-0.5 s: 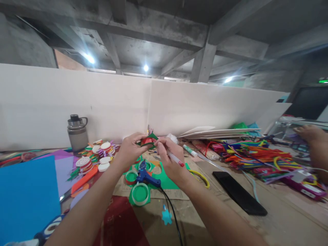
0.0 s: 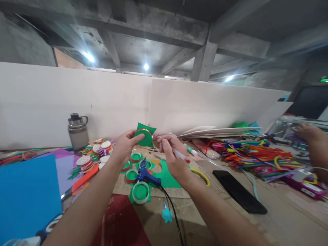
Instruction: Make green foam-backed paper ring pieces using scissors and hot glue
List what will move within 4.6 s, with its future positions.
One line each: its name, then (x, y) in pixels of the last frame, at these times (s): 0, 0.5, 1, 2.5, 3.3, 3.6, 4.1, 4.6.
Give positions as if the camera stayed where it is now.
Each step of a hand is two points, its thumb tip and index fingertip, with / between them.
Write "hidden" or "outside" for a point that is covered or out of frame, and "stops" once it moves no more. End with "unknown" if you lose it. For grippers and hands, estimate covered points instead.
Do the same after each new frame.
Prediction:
green foam-backed paper ring: (146, 136) (148, 138) (146, 135) (145, 137) (144, 137) (144, 137) (154, 144) (139, 143)
white pen knife with red end: (177, 153) (175, 153) (172, 154) (154, 170) (165, 163) (174, 156) (175, 157) (176, 158)
green foam offcut: hidden hidden hidden hidden hidden hidden (161, 139) (161, 148)
left hand: (145, 135)/(146, 132) (148, 136)/(149, 133) (145, 132)/(147, 131) (144, 133)/(144, 135) (143, 131)/(142, 134) (143, 132)/(142, 133) (155, 140)/(155, 141) (139, 141)/(138, 140)
right hand: (164, 139)/(158, 142) (162, 139)/(158, 142) (160, 142)/(156, 144) (144, 157)/(141, 159) (153, 150)/(149, 151) (161, 143)/(157, 144) (163, 151)/(163, 150) (166, 153)/(166, 155)

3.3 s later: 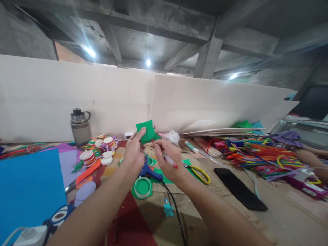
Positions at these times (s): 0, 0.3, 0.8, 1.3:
green foam-backed paper ring: (147, 133) (147, 133) (157, 141) (141, 140)
white pen knife with red end: (168, 159) (177, 152) stops
green foam offcut: hidden hidden (164, 135) (163, 145)
left hand: (146, 127)/(144, 130) (146, 128)/(144, 129) (158, 136)/(158, 137) (141, 137)/(140, 136)
right hand: (156, 146)/(152, 147) (165, 139)/(160, 140) (166, 147)/(165, 147) (168, 149)/(168, 151)

